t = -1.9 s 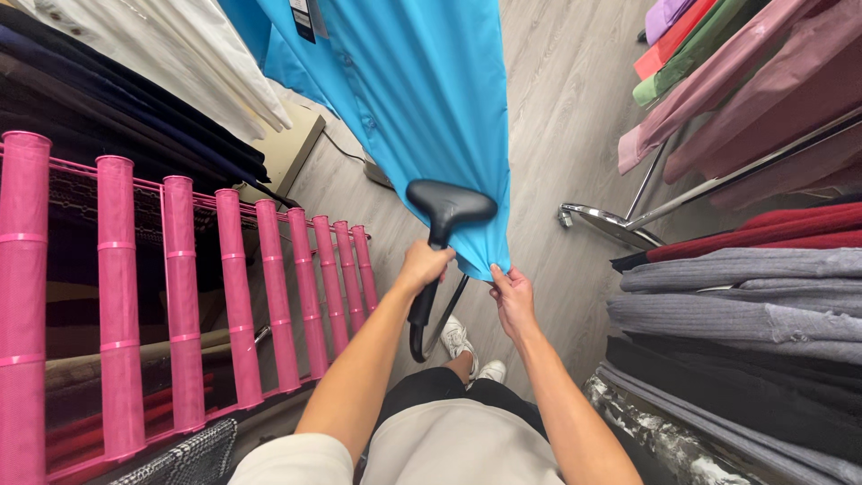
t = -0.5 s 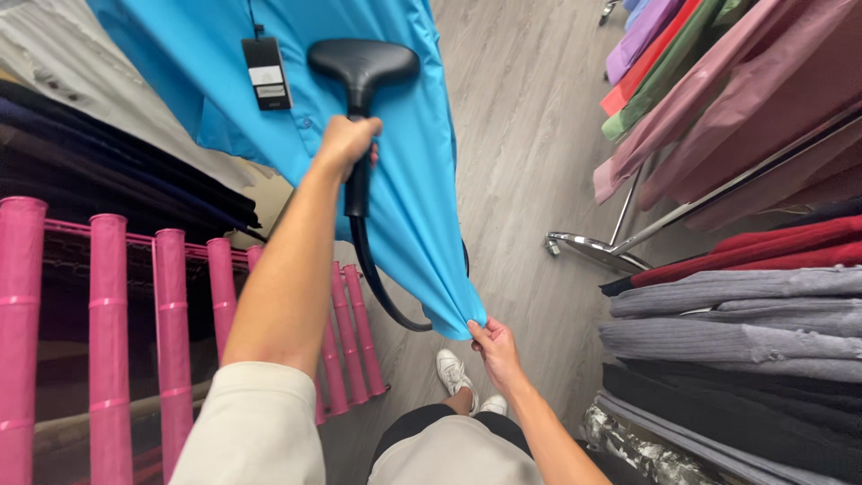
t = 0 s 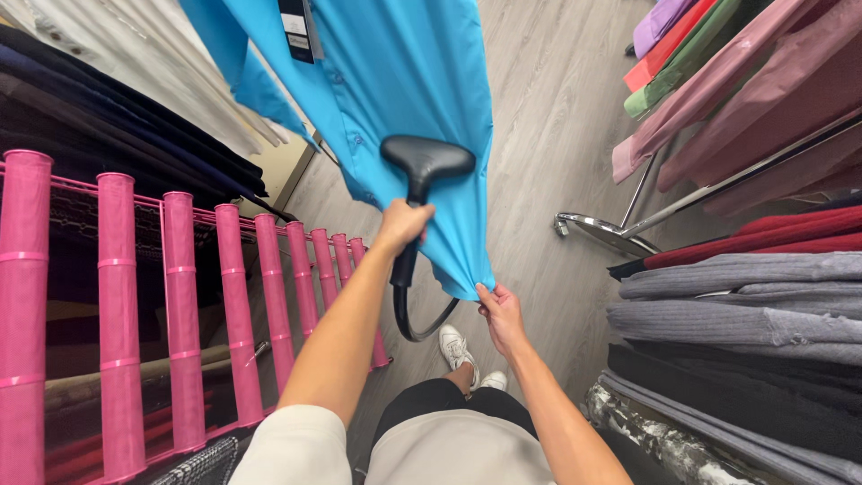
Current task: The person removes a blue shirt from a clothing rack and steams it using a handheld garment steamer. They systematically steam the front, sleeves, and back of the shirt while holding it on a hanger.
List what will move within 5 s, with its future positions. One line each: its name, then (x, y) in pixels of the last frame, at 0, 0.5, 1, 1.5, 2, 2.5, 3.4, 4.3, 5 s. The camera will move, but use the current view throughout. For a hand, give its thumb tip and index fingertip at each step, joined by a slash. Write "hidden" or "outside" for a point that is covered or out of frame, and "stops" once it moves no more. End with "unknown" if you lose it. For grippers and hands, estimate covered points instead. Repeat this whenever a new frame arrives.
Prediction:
blue long-sleeved shirt: (397, 88) (401, 87) (393, 58) (390, 63) (377, 82) (404, 93) (383, 49) (395, 83) (377, 28)
black garment steamer wand: (420, 181) (435, 270) (326, 39) (361, 20) (412, 151) (438, 254) outside (426, 241) (392, 167)
left hand: (429, 212)/(426, 224) (446, 300)/(441, 313) (359, 85)/(356, 125) (384, 59)/(378, 66) (423, 182)/(415, 191) (448, 282)/(441, 297) outside (438, 267)/(436, 276) (410, 198)/(406, 213)
right hand: (477, 285)/(477, 284) (472, 285)/(474, 285) (473, 290)/(475, 290) (479, 307)/(478, 308) (477, 290)/(479, 290) (480, 278)/(482, 279) (477, 298)/(478, 298) (472, 279)/(474, 278) (456, 260)/(456, 260)

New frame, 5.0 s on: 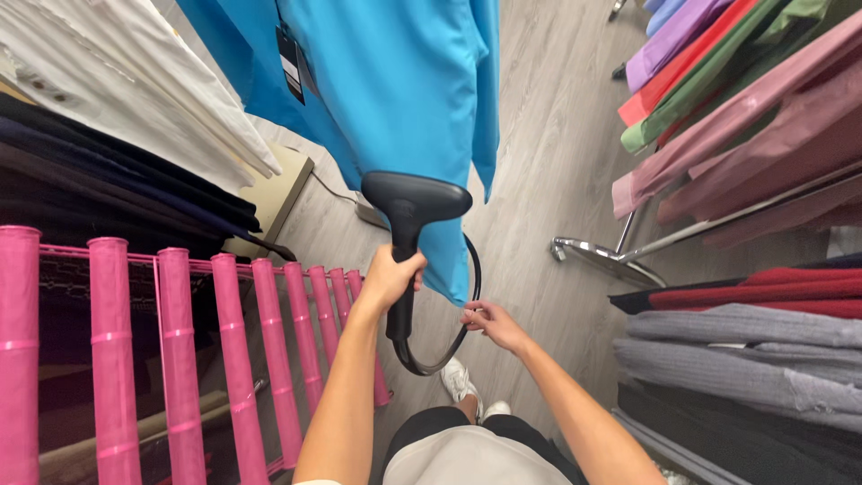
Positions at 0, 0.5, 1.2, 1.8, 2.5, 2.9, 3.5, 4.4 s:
blue long-sleeved shirt: (391, 94) (391, 94) (320, 40) (368, 26) (389, 92) (410, 130) (382, 126) (414, 127)
black garment steamer wand: (407, 229) (388, 169) (380, 141) (403, 110) (536, 167) (569, 284) (457, 197) (566, 234)
left hand: (425, 260)/(422, 276) (406, 205)/(404, 216) (407, 174)/(406, 179) (427, 154)/(418, 160) (552, 215)/(546, 224) (577, 319)/(570, 330) (490, 244)/(487, 260) (572, 276)/(567, 280)
right hand: (466, 307)/(465, 304) (449, 85)/(465, 49) (470, 197)/(468, 186) (587, 299)/(605, 312) (625, 384)/(638, 393) (605, 366)/(614, 368) (626, 355)/(635, 361) (613, 358)/(621, 362)

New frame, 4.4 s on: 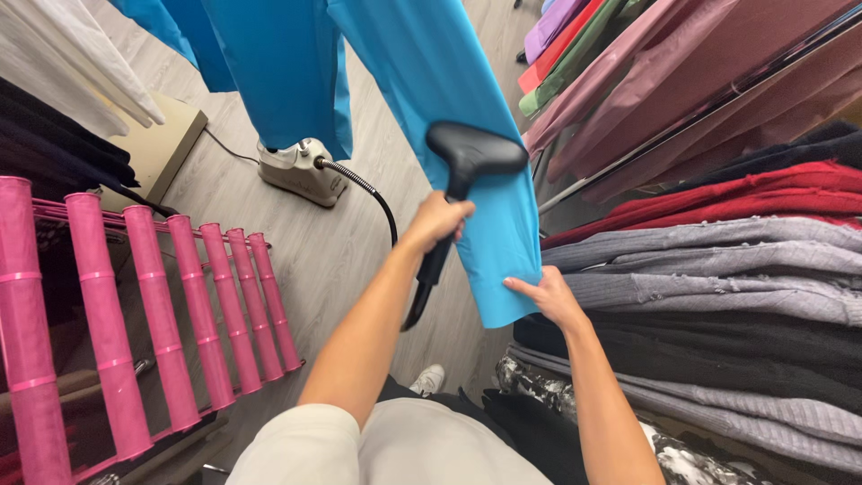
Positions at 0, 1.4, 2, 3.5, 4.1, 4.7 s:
blue long-sleeved shirt: (310, 47) (272, 34) (277, 49) (263, 39) (263, 25) (257, 11)
black garment steamer wand: (463, 172) (401, 85) (471, 245) (450, 219) (371, 161) (372, 67)
left hand: (468, 212)/(464, 217) (428, 124)/(423, 130) (477, 282)/(474, 285) (457, 248)/(452, 262) (399, 206)/(393, 220) (394, 111)/(389, 118)
right hand: (502, 284)/(509, 288) (472, 295)/(481, 300) (477, 282)/(483, 288) (449, 286)/(458, 293) (468, 285)/(476, 291) (459, 292)/(469, 301)

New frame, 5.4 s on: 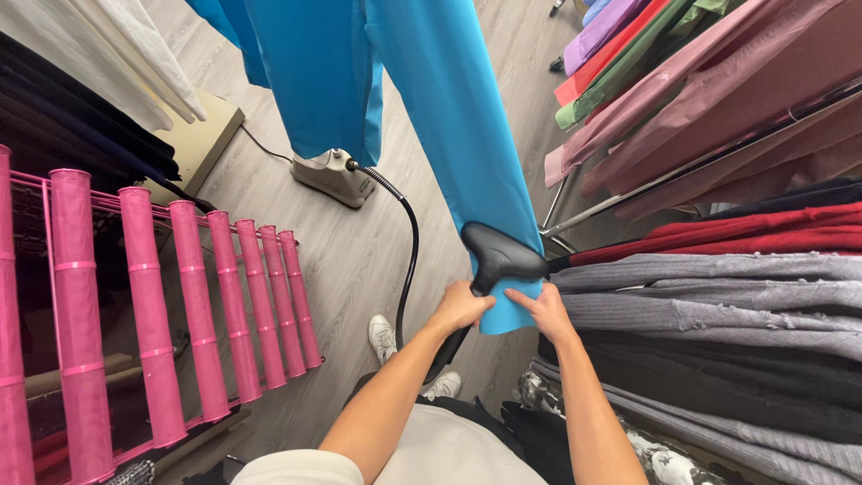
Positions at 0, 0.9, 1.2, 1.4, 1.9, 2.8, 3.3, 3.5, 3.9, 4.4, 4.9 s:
blue long-sleeved shirt: (337, 47) (335, 30) (343, 18) (339, 12) outside outside outside outside outside outside outside
black garment steamer wand: (490, 269) (457, 117) (474, 216) (478, 246) (380, 170) (509, 59) (534, 48) (512, 32) outside (302, 39) (124, 88)
left hand: (492, 306)/(484, 312) (467, 158)/(460, 171) (477, 250)/(471, 259) (477, 281)/(471, 286) (395, 203)/(391, 211) outside outside outside (219, 125)/(207, 138) (194, 251)/(188, 278) (242, 317)/(230, 349)
right hand: (499, 293)/(508, 299) (489, 294)/(498, 302) (483, 284)/(492, 293) (487, 280)/(496, 288) (537, 224)/(549, 226) (484, 111)/(490, 99) (520, 103)/(520, 90) (500, 82)/(499, 70) (424, 37)/(417, 3) (309, 115)/(294, 80) (169, 166)/(147, 141)

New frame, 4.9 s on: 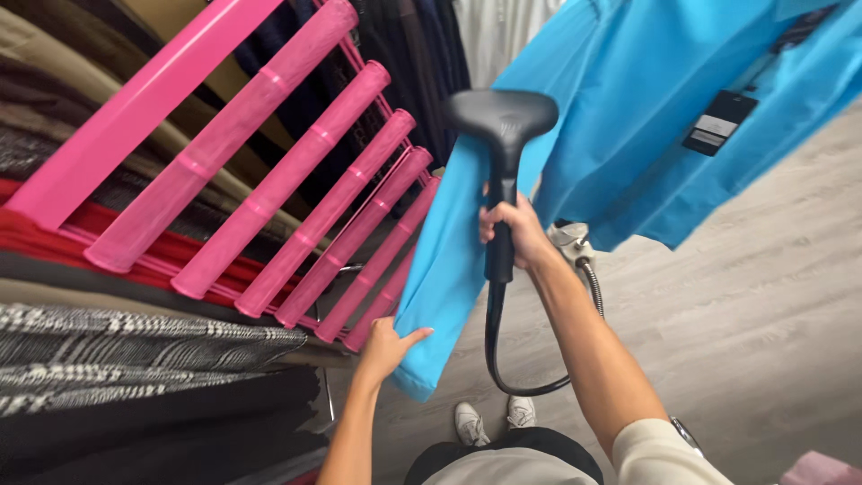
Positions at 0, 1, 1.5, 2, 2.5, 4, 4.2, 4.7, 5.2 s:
blue long-sleeved shirt: (653, 115) (641, 126) (631, 123) (623, 132) (638, 136) (644, 138) (642, 139) (610, 137) (631, 136)
black garment steamer wand: (504, 155) (484, 249) (492, 141) (419, 273) (481, 253) (451, 303) (560, 193) (464, 203) (422, 311)
left hand: (427, 326)/(404, 339) (350, 321)/(351, 351) (381, 331)/(380, 357) (393, 327)/(383, 362) (364, 326)/(356, 359) (391, 340)/(379, 375) (384, 345)/(377, 378) (410, 348)/(397, 377) (397, 344)/(389, 377)
right hand: (484, 214)/(485, 189) (476, 309)/(484, 311) (481, 202)/(479, 186) (428, 330)/(423, 317) (472, 321)/(470, 308) (463, 358)/(454, 343) (544, 263)/(530, 278) (473, 264)/(459, 245) (442, 360)/(433, 348)

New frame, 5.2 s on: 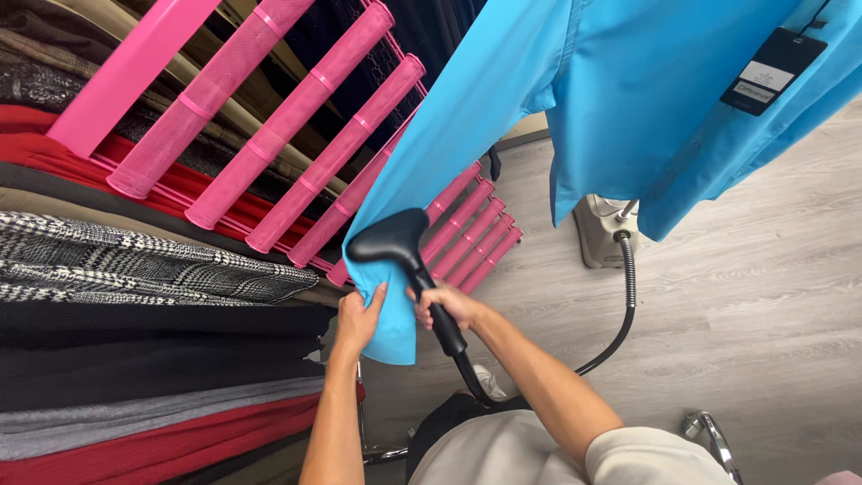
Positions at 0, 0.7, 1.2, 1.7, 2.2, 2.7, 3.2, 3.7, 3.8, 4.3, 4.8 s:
blue long-sleeved shirt: (660, 81) (672, 90) (635, 84) (663, 72) (681, 77) (645, 78) (662, 65) (669, 79) (657, 77) (636, 78) (645, 72)
black garment steamer wand: (407, 259) (575, 107) (450, 148) (408, 268) (493, 199) (464, 121) (412, 250) (433, 241) (470, 200) (460, 91) (392, 243)
left hand: (381, 287)/(370, 316) (364, 293)/(360, 322) (389, 294)/(384, 318) (383, 296)/(375, 322) (361, 289)/(360, 313) (393, 297)/(392, 314) (391, 286)/(384, 312) (338, 268)/(339, 289) (327, 264)/(329, 283) (375, 282)/(367, 302) (363, 270)/(355, 298)
right hand: (419, 307)/(414, 295) (541, 192)/(532, 166) (451, 210)/(445, 196) (420, 321)/(414, 310) (473, 271)/(471, 273) (455, 190)/(451, 171) (418, 303)/(415, 290) (441, 301)/(437, 289) (466, 268)/(466, 263) (454, 158)/(450, 140) (401, 292)/(403, 291)

